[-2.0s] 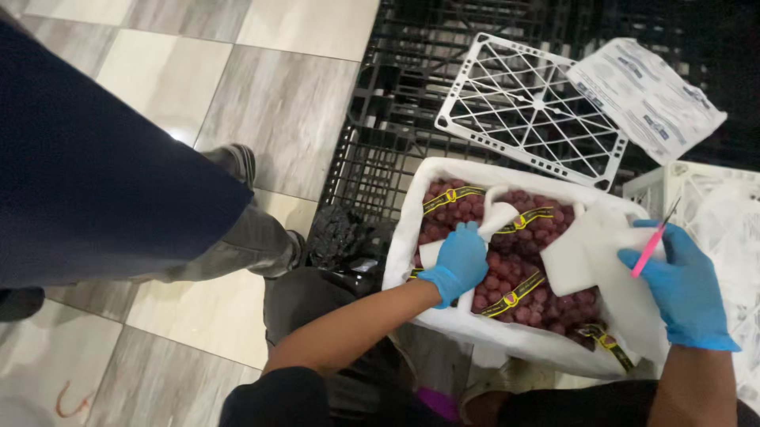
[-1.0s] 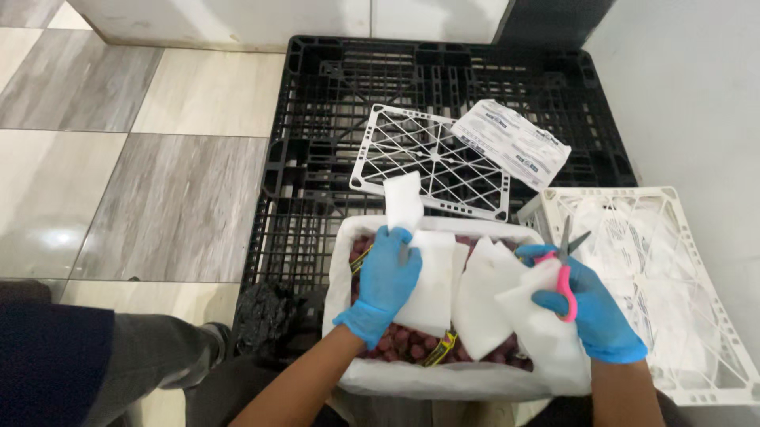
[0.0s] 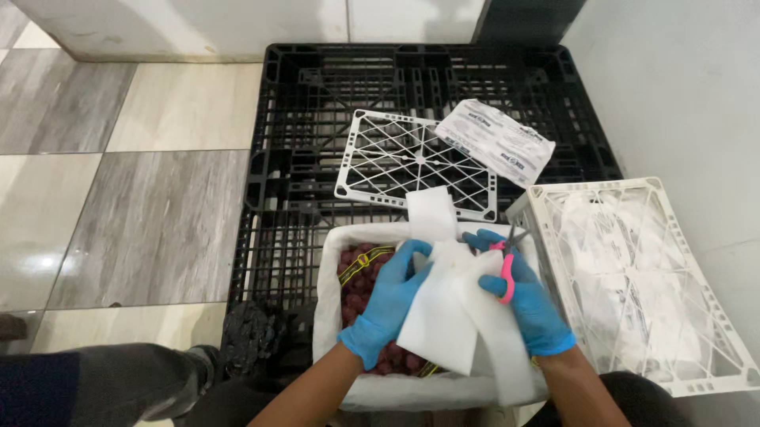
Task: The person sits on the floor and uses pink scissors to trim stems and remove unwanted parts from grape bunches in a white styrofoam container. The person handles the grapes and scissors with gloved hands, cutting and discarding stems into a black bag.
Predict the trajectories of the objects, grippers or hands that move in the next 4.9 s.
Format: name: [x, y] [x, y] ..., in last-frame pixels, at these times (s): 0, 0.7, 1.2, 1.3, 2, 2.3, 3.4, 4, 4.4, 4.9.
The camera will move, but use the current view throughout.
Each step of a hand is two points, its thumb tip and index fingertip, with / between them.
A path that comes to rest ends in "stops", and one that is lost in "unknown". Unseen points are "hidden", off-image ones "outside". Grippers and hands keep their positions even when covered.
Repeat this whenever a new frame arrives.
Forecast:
pink scissors: [506, 259] [642, 235] [530, 254] [477, 259] [396, 286] [402, 291] [497, 274] [441, 272] [442, 272] [463, 330]
bundle of white foam sheets: [475, 311] [604, 258] [634, 252] stops
white foam strips: [432, 225] [626, 187] hidden hidden hidden hidden hidden hidden hidden hidden
yellow and black ribbon label: [364, 340] [364, 340] [364, 340] [364, 340] [353, 336] [355, 321] [454, 302] [375, 249] [394, 255] [397, 259]
yellow and black ribbon label: [427, 369] [427, 369] [427, 369] [427, 369] [427, 369] [427, 369] [453, 338] [360, 268] [368, 273] [377, 280]
yellow and black ribbon label: [362, 261] [362, 261] [362, 261] [362, 261] [362, 261] [362, 261] [362, 261] [359, 255] [379, 258] [383, 258]
yellow and black ribbon label: [433, 265] [433, 265] [433, 265] [433, 265] [433, 265] [433, 265] [433, 265] [423, 281] [423, 281] [432, 280]
left hand: [436, 269]/[436, 258] [403, 244]/[399, 220] [388, 275]/[380, 272] [383, 269]/[374, 267] [393, 304]/[381, 301] [360, 308]/[363, 302] [446, 318]/[457, 309] [371, 250]/[367, 243] [387, 246]/[389, 245] [395, 246]/[395, 246]
right hand: [483, 284]/[479, 243] [620, 239]/[661, 195] [523, 257]/[533, 242] [464, 270]/[475, 257] [392, 290]/[395, 272] [392, 297]/[393, 280] [469, 295]/[474, 263] [439, 273]/[432, 255] [440, 273]/[438, 258] [475, 343]/[458, 328]

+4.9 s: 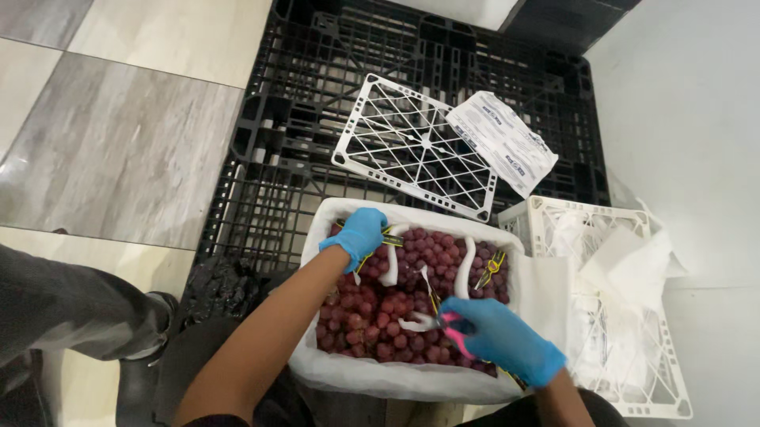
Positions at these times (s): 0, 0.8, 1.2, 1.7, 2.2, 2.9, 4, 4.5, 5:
pink scissors: [448, 323] [468, 277] [480, 256] [453, 267] [466, 271] [470, 265] [534, 267] [485, 271] [537, 267]
yellow and black ribbon label: [389, 238] [378, 220] [411, 229] [432, 225] [406, 221] [361, 198] [321, 232] stops
yellow and black ribbon label: [366, 256] [365, 246] [402, 247] [412, 281] [405, 248] [369, 213] [301, 249] stops
yellow and black ribbon label: [382, 237] [370, 227] [400, 238] [433, 237] [398, 236] [356, 207] [304, 235] hidden hidden
yellow and black ribbon label: [424, 267] [444, 269] [407, 270] [439, 257] [448, 265] [369, 221] hidden hidden hidden
yellow and black ribbon label: [492, 268] [492, 268] [492, 268] [492, 268] [492, 268] [492, 268] [492, 268] [503, 258] [413, 259]
left hand: [390, 224]/[390, 225] [372, 214]/[364, 214] [408, 232]/[412, 231] [428, 260]/[427, 252] [398, 235]/[390, 227] [361, 191]/[365, 180] [339, 224]/[314, 187] [326, 228]/[313, 183] [319, 212]/[298, 170]
right hand: [457, 338]/[443, 320] [461, 291]/[461, 254] [455, 266]/[465, 234] [441, 274]/[452, 236] [463, 287]/[464, 257] [454, 273]/[469, 241] [519, 271]/[535, 243] [484, 254]/[497, 252] [526, 271]/[531, 249]

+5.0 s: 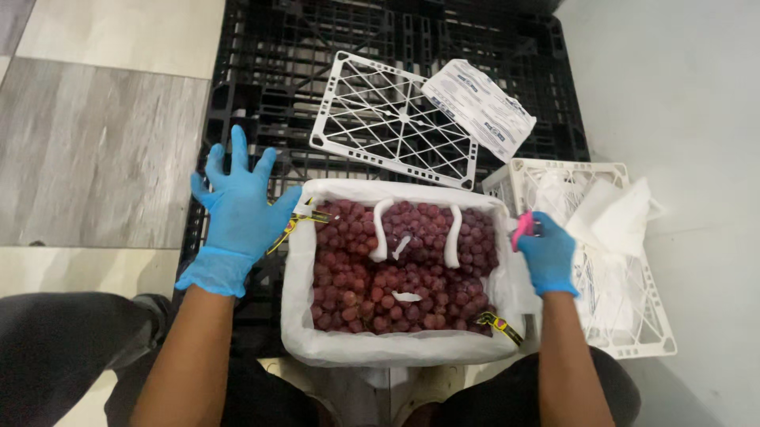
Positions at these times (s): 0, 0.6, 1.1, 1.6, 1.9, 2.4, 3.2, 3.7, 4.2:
pink scissors: [522, 228] [286, 284] [319, 247] [415, 267] [422, 257] [424, 253] [413, 325] [432, 305] [463, 285]
yellow and black ribbon label: [399, 232] [280, 244] [284, 260] stops
bunch of red grapes: [346, 302] [346, 302] [346, 302] [346, 302] [346, 302] [346, 302] [364, 316] stops
left hand: [297, 194]/[271, 152] [138, 125]/[94, 105] [192, 133]/[156, 106] [366, 326]/[365, 321] [353, 333]/[360, 321] [359, 325]/[366, 312] [359, 318]/[361, 314] [347, 292]/[353, 284] [347, 312]/[342, 309]
right hand: [512, 233]/[516, 211] [289, 273]/[272, 269] [320, 265]/[314, 233] [403, 282]/[409, 267] [410, 271]/[415, 258] [411, 265]/[412, 249] [405, 346]/[417, 326] [421, 318]/[434, 310] [449, 294]/[460, 283]

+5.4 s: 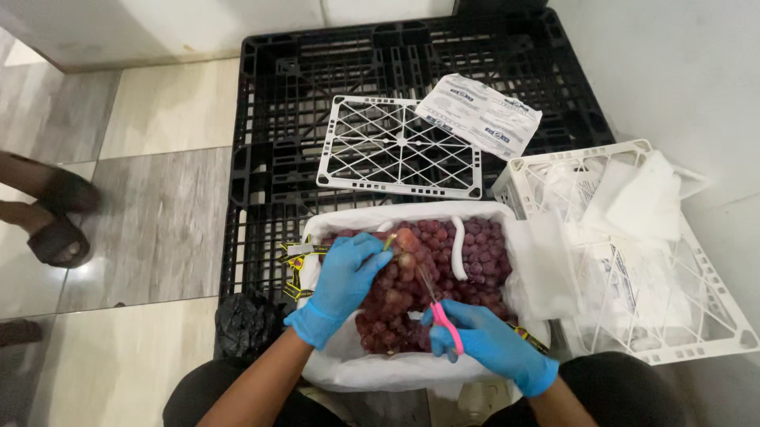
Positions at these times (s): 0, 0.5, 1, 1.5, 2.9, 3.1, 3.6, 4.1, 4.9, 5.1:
pink scissors: [438, 312] [439, 291] [443, 288] [436, 299] [384, 334] [390, 340] [384, 357] [386, 365] [383, 350] [380, 347]
bunch of red grapes: [392, 294] [382, 298] [387, 294] [392, 294] [366, 304] [366, 305] [352, 310] [345, 312] [351, 313] [352, 312]
left hand: [388, 258]/[382, 256] [398, 260]/[404, 247] [406, 257]/[417, 239] [401, 262]/[399, 260] [353, 297]/[350, 294] [357, 303]/[355, 300] [355, 336]/[355, 340] [347, 343]/[348, 343] [348, 335]/[349, 336] [349, 336]/[348, 338]
right hand: [437, 332]/[427, 327] [433, 310]/[438, 311] [436, 307]/[436, 301] [437, 306]/[427, 323] [379, 349]/[385, 360] [382, 353]/[387, 366] [378, 379]/[390, 374] [382, 386]/[391, 378] [376, 366]/[392, 376] [372, 362]/[385, 368]

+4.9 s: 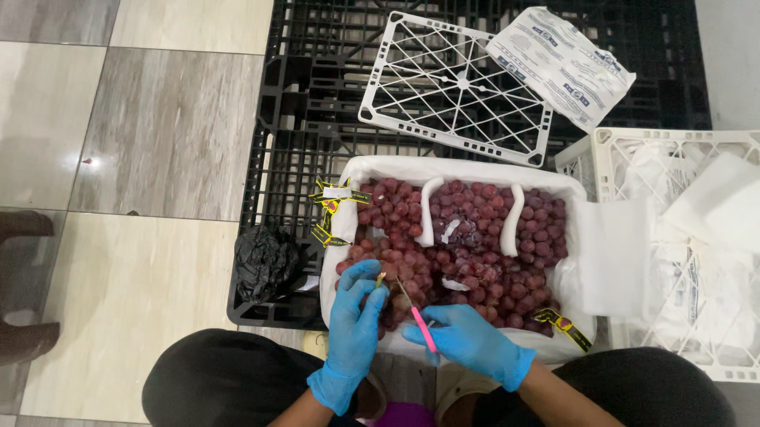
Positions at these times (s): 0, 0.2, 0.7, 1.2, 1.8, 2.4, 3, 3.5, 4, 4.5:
left hand: [383, 293]/[382, 294] [383, 294]/[381, 296] [376, 291]/[380, 290] [377, 290]/[378, 296] [371, 288]/[377, 294] [365, 281]/[371, 269] [373, 282]/[378, 281] [376, 272]/[378, 275] [375, 269]/[380, 268] [376, 269]/[375, 273]
right hand: [409, 331]/[422, 343] [405, 327]/[415, 333] [420, 338]/[430, 346] [414, 330]/[433, 332] [407, 318]/[403, 335] [416, 332]/[417, 347] [411, 328]/[404, 338] [405, 349]/[424, 333] stops

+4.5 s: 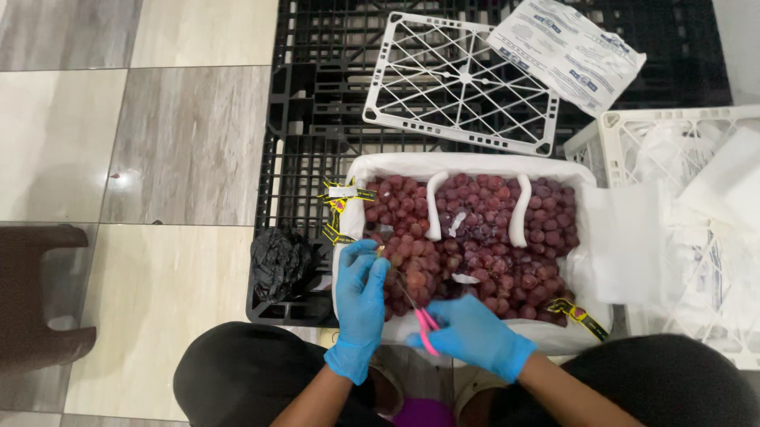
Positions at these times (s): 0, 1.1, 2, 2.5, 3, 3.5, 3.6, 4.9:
pink scissors: [420, 317] [434, 308] [430, 307] [437, 301] [429, 282] [434, 287] [439, 285] [411, 285]
bunch of red grapes: [407, 269] [405, 269] [404, 268] [400, 263] [399, 262] [390, 274] stops
left hand: [384, 264]/[383, 268] [383, 261]/[382, 270] [376, 263]/[381, 269] [363, 256]/[373, 260] [373, 260]/[381, 264] [395, 275]/[383, 256] [395, 288]/[386, 259] [376, 240]/[371, 238]
right hand: [415, 337]/[434, 329] [427, 329]/[442, 331] [424, 332]/[442, 315] [426, 319]/[438, 324] [419, 299]/[441, 302] [428, 310]/[441, 304] [432, 306]/[442, 304] [402, 313]/[429, 291]

